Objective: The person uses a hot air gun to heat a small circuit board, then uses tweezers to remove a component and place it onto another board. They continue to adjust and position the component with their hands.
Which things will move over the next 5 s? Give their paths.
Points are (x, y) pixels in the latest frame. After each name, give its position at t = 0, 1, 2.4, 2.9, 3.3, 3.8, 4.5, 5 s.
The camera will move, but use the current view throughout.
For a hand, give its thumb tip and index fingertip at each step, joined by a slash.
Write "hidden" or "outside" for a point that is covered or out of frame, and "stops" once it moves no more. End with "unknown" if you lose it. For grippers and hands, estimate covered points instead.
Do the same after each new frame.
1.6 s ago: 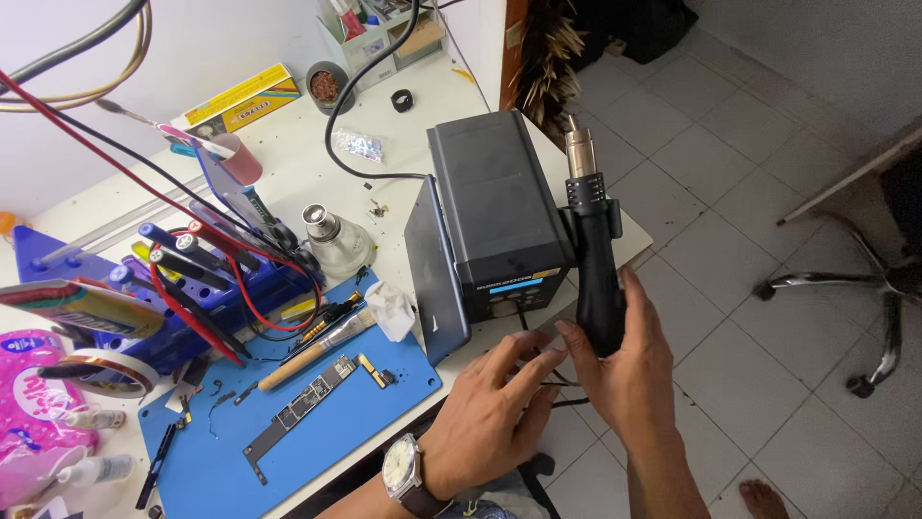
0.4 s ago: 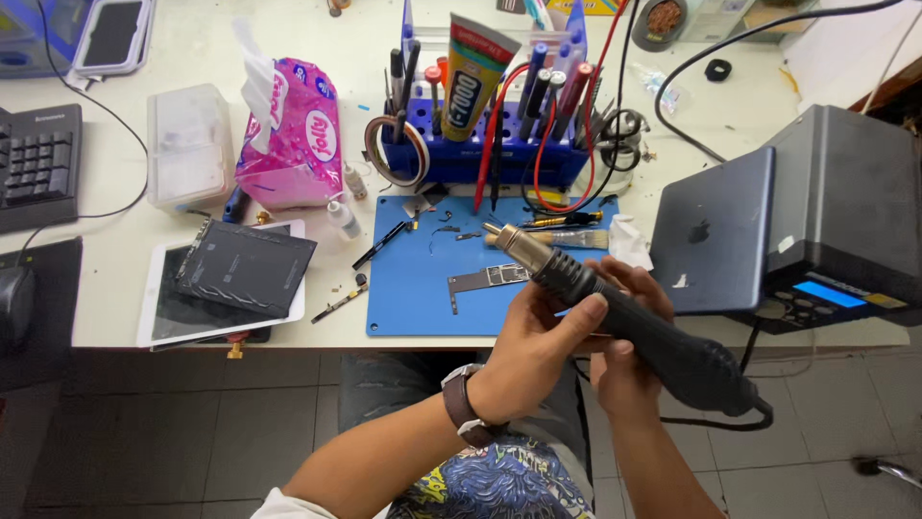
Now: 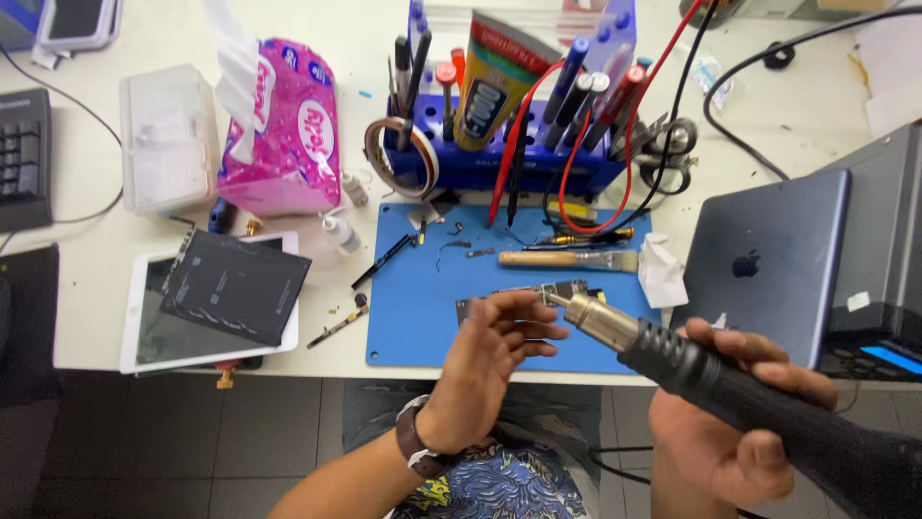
black hot air gun handpiece: (749, 404) (725, 333) (744, 333) (765, 346) (752, 357) (756, 363) (716, 345) (672, 333)
long narrow circuit board: (555, 297) (555, 297) (555, 297) (531, 324) (526, 340) (533, 345) (520, 345) (520, 345)
left hand: (478, 302)/(543, 298) (439, 243)/(510, 222) (487, 350)/(476, 302) (480, 342)/(478, 327) (486, 347)/(483, 327) (496, 342)/(494, 307) (489, 314)/(518, 294) (458, 286)/(508, 283)
right hand: (768, 432)/(768, 372) (745, 348)/(734, 321) (728, 324)/(727, 304) (716, 331)/(720, 316) (707, 329)/(711, 318) (701, 324)/(714, 326) (674, 308)/(694, 310) (637, 297)/(653, 302)

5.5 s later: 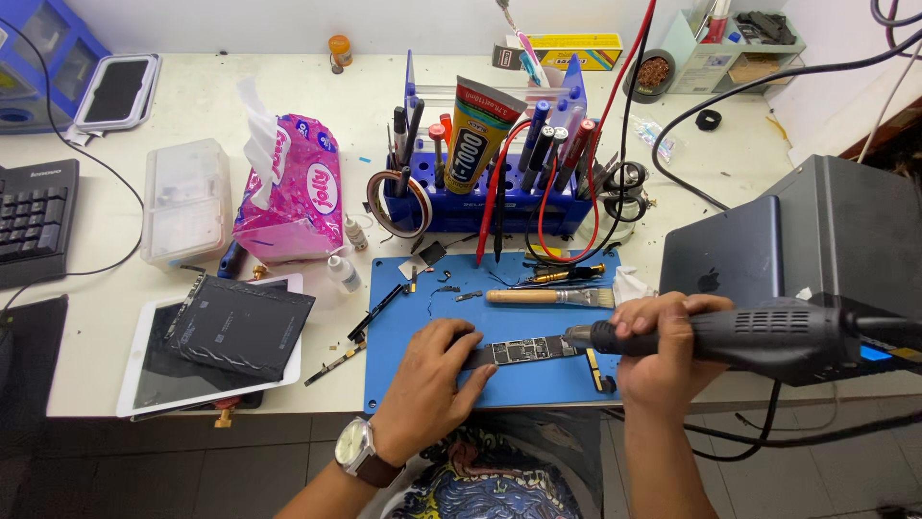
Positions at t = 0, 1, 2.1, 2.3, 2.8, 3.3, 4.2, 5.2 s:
black hot air gun handpiece: (709, 336) (692, 343) (678, 317) (668, 304) (644, 302) (631, 310) (706, 310) (692, 300)
left hand: (493, 368)/(483, 337) (491, 368)/(482, 350) (490, 362)/(483, 347) (490, 362)/(483, 347) (492, 362)/(487, 340) (503, 374)/(493, 329) (519, 421)/(521, 352) (522, 424)/(518, 350)
right hand: (663, 304)/(679, 311) (650, 312)/(664, 316) (643, 288)/(658, 288) (630, 278)/(641, 283) (602, 277)/(616, 284) (585, 286)/(597, 290) (673, 278)/(684, 280) (648, 271)/(659, 277)

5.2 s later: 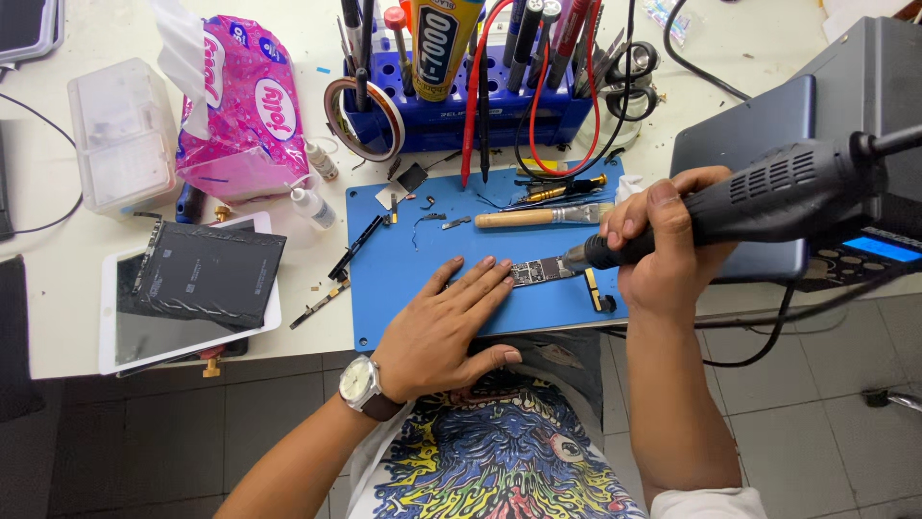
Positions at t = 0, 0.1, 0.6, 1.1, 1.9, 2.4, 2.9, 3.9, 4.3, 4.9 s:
black hot air gun handpiece: (713, 213) (694, 211) (661, 209) (631, 202) (582, 196) (556, 204) (545, 209) (539, 245) (550, 228) (559, 255)
long narrow circuit board: (527, 272) (522, 274) (488, 281) stops
left hand: (522, 357)/(515, 281) (515, 344)/(506, 270) (434, 268)/(472, 241) (429, 264)/(473, 243) (422, 260)/(467, 240) (392, 258)/(446, 229) (393, 262)/(449, 231) (393, 264)/(450, 234) (398, 259)/(449, 231) (409, 273)/(457, 244)
right hand: (662, 182)/(674, 188) (643, 187)/(657, 192) (610, 181)/(625, 188) (573, 181)/(586, 185) (526, 189)/(535, 194) (499, 191)/(508, 197) (489, 197)/(500, 205) (484, 237)/(491, 241) (492, 214)/(502, 217) (503, 236)/(521, 241)

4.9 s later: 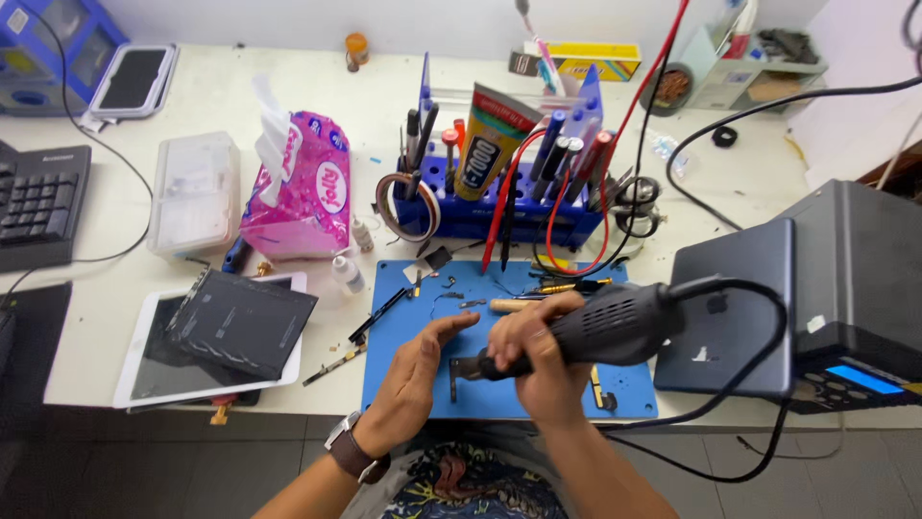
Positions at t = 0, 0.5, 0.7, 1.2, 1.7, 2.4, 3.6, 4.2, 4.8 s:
black hot air gun handpiece: (569, 339) (563, 332) (578, 330) (583, 330) (630, 327) (645, 331) (693, 333) (697, 324) (665, 327)
long narrow circuit board: (464, 371) (464, 371) (464, 371) (464, 371) (464, 371) (509, 360) (530, 353) (529, 351) (520, 352)
left hand: (431, 338)/(475, 317) (438, 335)/(479, 320) (442, 335)/(481, 317) (438, 333)/(478, 317) (449, 334)/(483, 316) (487, 359)/(490, 327) (497, 372)/(498, 333) (498, 372)/(495, 339) (463, 338)/(479, 321)
right hand: (521, 315)/(536, 322) (509, 315)/(520, 320) (529, 310)/(539, 314) (541, 304)/(550, 311) (579, 300)/(591, 306) (602, 305)/(614, 311) (643, 303)/(653, 308) (647, 292)/(659, 300) (627, 297)/(636, 302)

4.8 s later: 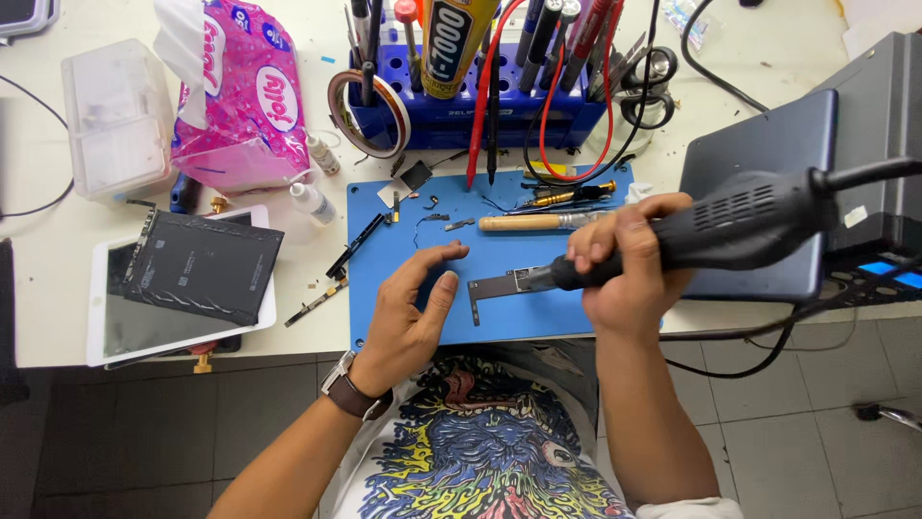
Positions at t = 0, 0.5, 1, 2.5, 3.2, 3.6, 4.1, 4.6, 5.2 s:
black hot air gun handpiece: (677, 239) (610, 237) (697, 263) (777, 298) (674, 266) (578, 237) (563, 232) (629, 252) (795, 308)
long narrow circuit board: (521, 281) (521, 281) (524, 279) (522, 308) (493, 302) (493, 302) (493, 302) (498, 303) (524, 309)
left hand: (447, 271)/(465, 249) (438, 267)/(462, 243) (496, 304)/(485, 267) (469, 307)/(476, 294) (436, 278)/(459, 249) (416, 264)/(436, 227) (416, 262)/(434, 223) (467, 303)/(471, 259) (502, 326)/(499, 290)
right hand: (634, 208)/(644, 212) (561, 213)/(574, 215) (652, 228)/(670, 226) (740, 262)/(748, 265) (618, 237)/(634, 236) (519, 216)/(534, 221) (510, 202)/(523, 203) (580, 228)/(596, 228) (741, 259)/(761, 266)

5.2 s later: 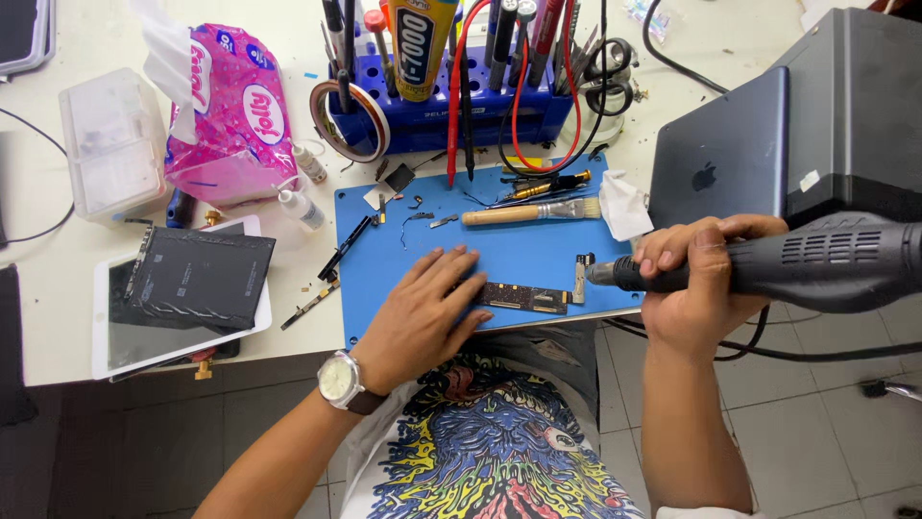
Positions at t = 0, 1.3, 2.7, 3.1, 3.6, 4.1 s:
black hot air gun handpiece: (756, 268) (746, 285) (746, 275) (751, 269) (759, 272) (764, 285)
long narrow circuit board: (511, 297) (519, 295) (507, 260) stops
left hand: (490, 313)/(486, 280) (519, 295)/(487, 292) (500, 272)/(505, 277) (502, 277)/(507, 282) stops
right hand: (703, 227)/(723, 232) (716, 252)/(724, 249) (724, 223)/(723, 228) (721, 217)/(721, 223) (730, 221)/(727, 231) (727, 238)/(734, 240)

